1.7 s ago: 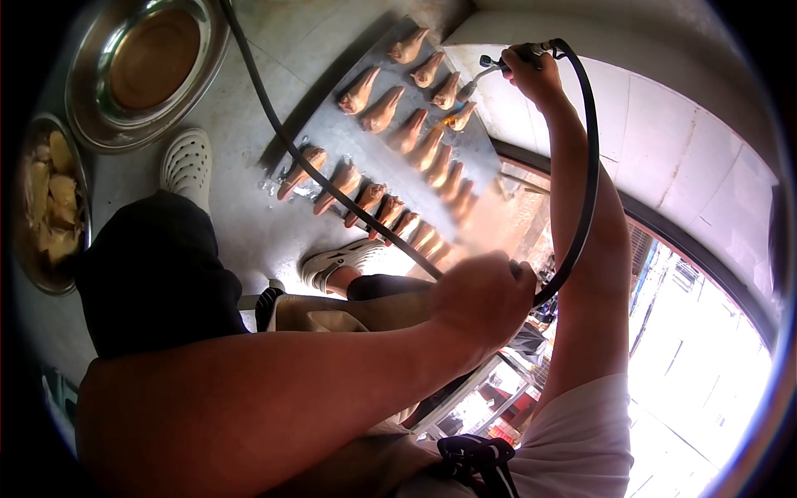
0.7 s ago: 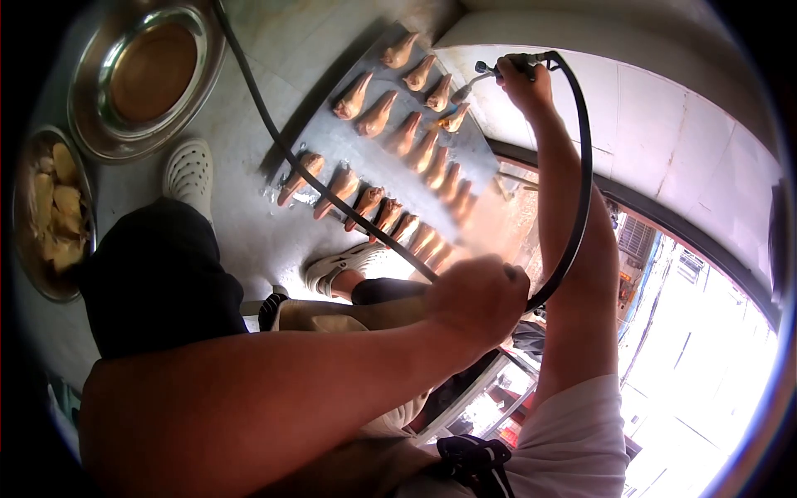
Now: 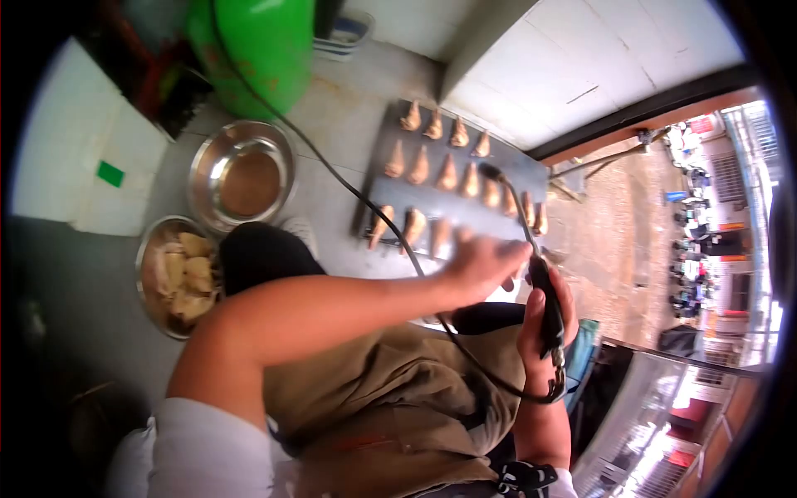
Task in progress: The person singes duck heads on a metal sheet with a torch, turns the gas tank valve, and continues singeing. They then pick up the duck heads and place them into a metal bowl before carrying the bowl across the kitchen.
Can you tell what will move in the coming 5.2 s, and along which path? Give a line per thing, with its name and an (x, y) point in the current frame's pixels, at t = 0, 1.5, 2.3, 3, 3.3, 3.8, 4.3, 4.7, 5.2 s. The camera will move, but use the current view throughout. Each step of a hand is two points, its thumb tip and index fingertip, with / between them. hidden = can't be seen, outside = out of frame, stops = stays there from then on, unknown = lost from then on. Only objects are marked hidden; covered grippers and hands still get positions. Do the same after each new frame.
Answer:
gas torch with black hose: (539, 271) (522, 152) (629, 269) (615, 229) (548, 165) (596, 28) hidden outside outside
left hand: (531, 244)/(517, 266) (366, 229)/(357, 238) (373, 264)/(351, 267) (250, 15)/(239, 50) outside outside outside outside outside
right hand: (538, 289)/(551, 266) (569, 172)/(545, 153) (644, 275)/(639, 256) (598, 244)/(591, 237) (587, 173)/(566, 161) (647, 27)/(616, 36) unknown

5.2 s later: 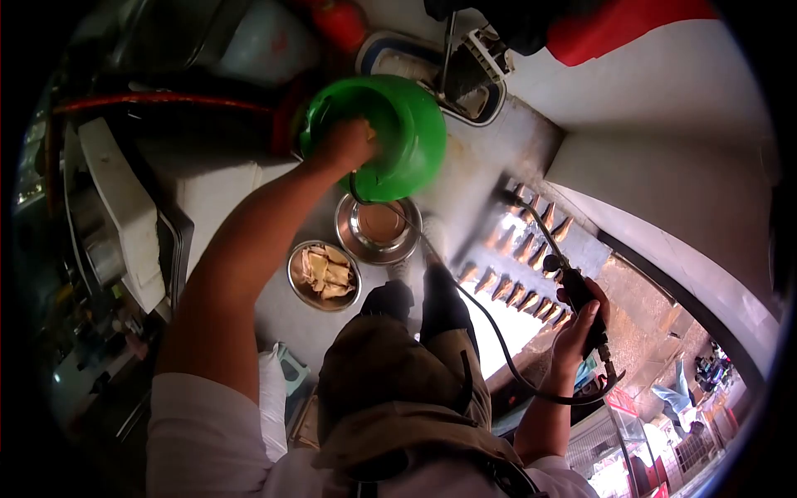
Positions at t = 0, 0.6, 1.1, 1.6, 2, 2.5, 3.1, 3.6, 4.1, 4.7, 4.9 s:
gas torch with black hose: (572, 284) (590, 290) (586, 170) (546, 325) (578, 383) (566, 340) (535, 195) (384, 247) (333, 194) (352, 170) (350, 169)
left hand: (376, 144)/(369, 135) (375, 159)/(359, 135) (399, 335)/(393, 333) (406, 75)/(402, 67) (483, 216)/(463, 215) (336, 288)/(331, 284) (313, 91)/(309, 94) (357, 357)/(358, 354) (333, 184)/(342, 177) (336, 186)/(335, 185) (324, 183)/(329, 185)
right hand: (596, 304)/(586, 280) (587, 274)/(591, 261) (588, 178)/(588, 159) (548, 312)/(551, 311) (571, 374)/(573, 367) (562, 346)/(567, 336) (544, 154)/(538, 175) (418, 223)/(385, 223) (358, 186)/(328, 187) (344, 174)/(353, 161) (336, 179)/(357, 164)

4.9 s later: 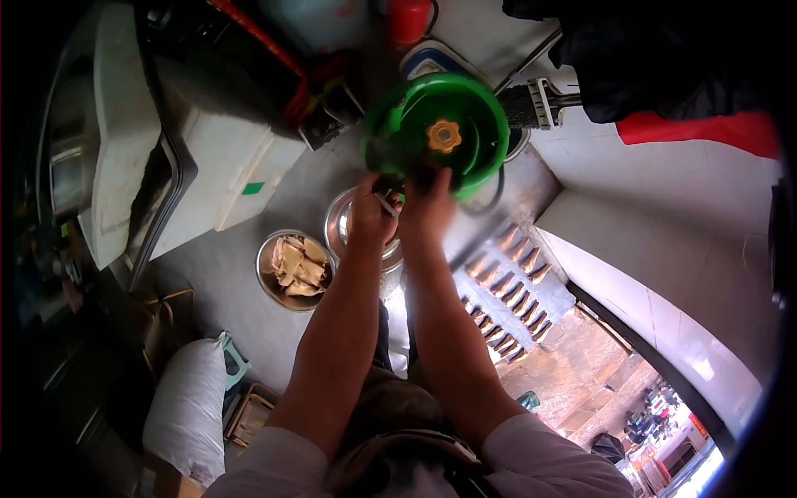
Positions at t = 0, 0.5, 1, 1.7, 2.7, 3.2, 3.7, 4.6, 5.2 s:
left hand: (381, 171)/(385, 176) (371, 203)/(375, 210) (298, 368)/(300, 365) (397, 485)/(404, 477) outside outside unknown
right hand: (413, 172)/(435, 164) (426, 176)/(413, 189) (479, 334)/(474, 339) (474, 449)/(473, 446) (488, 459)/(482, 457) (499, 452)/(496, 452) (509, 457)/(503, 454) (453, 361)/(464, 359) (454, 298)/(470, 296)

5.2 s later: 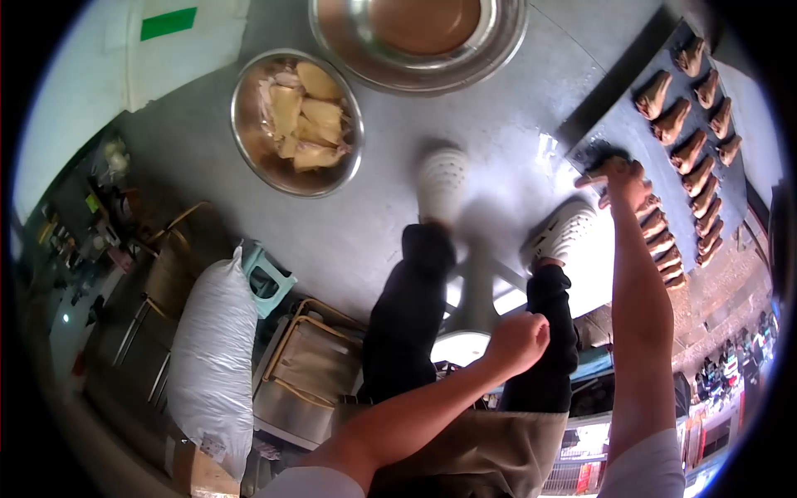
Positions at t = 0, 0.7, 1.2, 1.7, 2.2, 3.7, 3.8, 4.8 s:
large steel bowl: (418, 27) (418, 27) (418, 27) (418, 27) (418, 27) (512, 97) stops
duck head: (600, 173) (486, 55) (426, 6) (426, 6) hidden hidden hidden hidden
duck head: (623, 189) (498, 67) outside outside hidden hidden hidden hidden
duck head: (648, 207) (648, 207) (647, 191) (646, 174) hidden hidden hidden hidden
duck head: (654, 225) (654, 225) (654, 225) (649, 189) hidden hidden hidden hidden
left hand: (543, 329)/(541, 327) (547, 333)/(542, 331) (556, 332)/(552, 329) (559, 334)/(556, 331) (547, 280)/(536, 264) (522, 170)/(520, 156) (521, 172)/(519, 158) (583, 312)/(584, 296)
right hand: (610, 162)/(636, 162) (473, 68)/(491, 41) (634, 186)/(670, 193) (638, 174)/(653, 172) (653, 172)/(676, 178) (669, 242)/(682, 249) (673, 253)/(686, 262) (620, 133)/(636, 120)

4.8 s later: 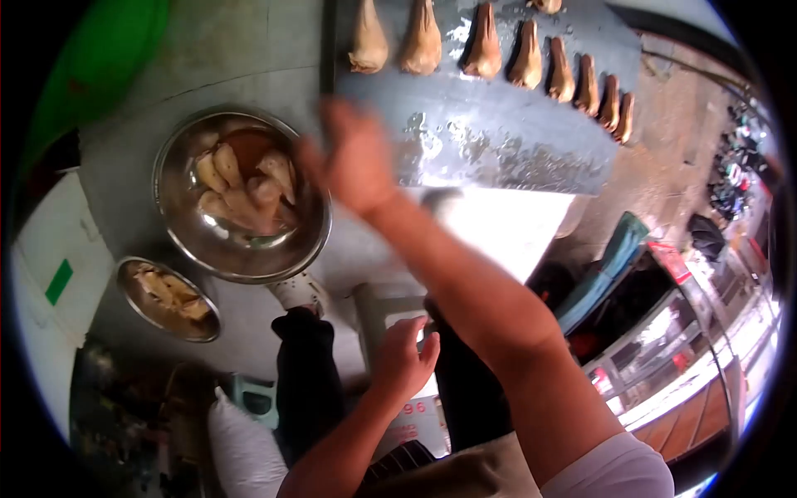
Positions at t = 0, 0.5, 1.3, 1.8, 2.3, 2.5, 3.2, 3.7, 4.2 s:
duck head: (367, 40) (337, 55) hidden hidden hidden hidden hidden hidden hidden
duck head: (422, 40) (366, 50) hidden hidden hidden hidden hidden hidden hidden
duck head: (482, 45) (482, 45) (468, 63) (274, 175) hidden hidden hidden hidden hidden
duck head: (527, 57) (527, 57) (499, 68) (295, 187) hidden hidden hidden hidden hidden
duck head: (560, 72) (560, 72) (560, 72) (560, 72) (548, 78) (532, 92) (356, 159) (250, 219) hidden
duck head: (587, 87) (587, 87) (587, 87) (587, 87) (567, 78) (549, 91) (395, 199) (385, 204) (286, 255)
left hand: (436, 339)/(426, 322) (437, 344)/(429, 327) (470, 344)/(464, 325) (481, 337)/(477, 320) (496, 337)/(490, 322) (501, 337)/(498, 324) (497, 355)/(491, 346) (485, 397)/(482, 389) (510, 393)/(511, 369)
right hand: (309, 149)/(324, 110) (337, 96)/(344, 47) (466, 88)/(490, 55) (305, 171)/(327, 130) (545, 100)/(566, 67) (533, 112)/(549, 83) (414, 208)/(421, 189) (382, 227)/(396, 205) (341, 288)/(340, 252)

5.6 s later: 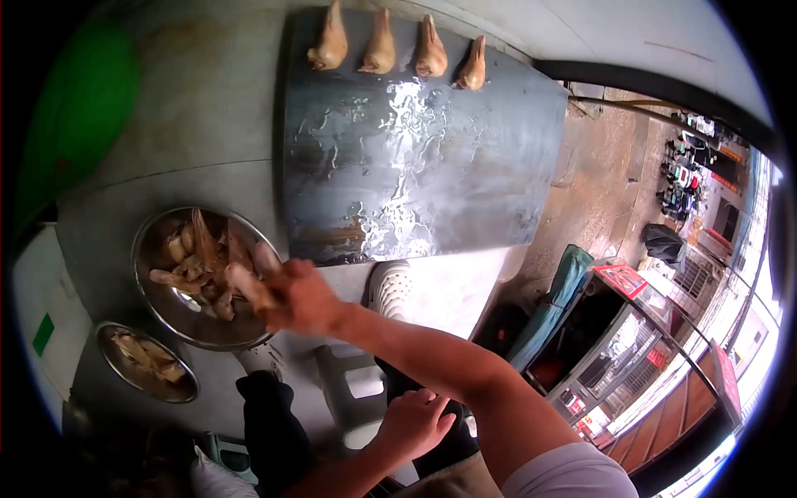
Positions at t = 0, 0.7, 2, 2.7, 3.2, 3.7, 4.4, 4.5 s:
large steel bowl: (207, 278) (207, 278) (207, 278) (229, 254) (233, 249) (171, 359) (160, 349) (161, 351)
duck head: (329, 40) (337, 118) hidden hidden hidden hidden hidden hidden
duck head: (379, 45) (372, 104) hidden hidden hidden hidden hidden hidden
duck head: (430, 50) (430, 50) (368, 181) hidden hidden hidden hidden hidden
duck head: (472, 66) (472, 66) (394, 164) hidden hidden hidden hidden hidden
left hand: (452, 416)/(445, 397) (430, 424)/(421, 408) (442, 416)/(434, 410) (214, 373)/(217, 366) (185, 319)/(190, 317) (173, 415)/(179, 414) (160, 411)/(166, 397) (159, 414)/(164, 398)
right hand: (273, 305)/(268, 268) (329, 119)/(360, 102) (385, 205)/(390, 186) (251, 207)/(261, 200) (259, 180)/(263, 160) (121, 355)/(116, 342) (102, 323)/(111, 313) (105, 329)/(116, 325)

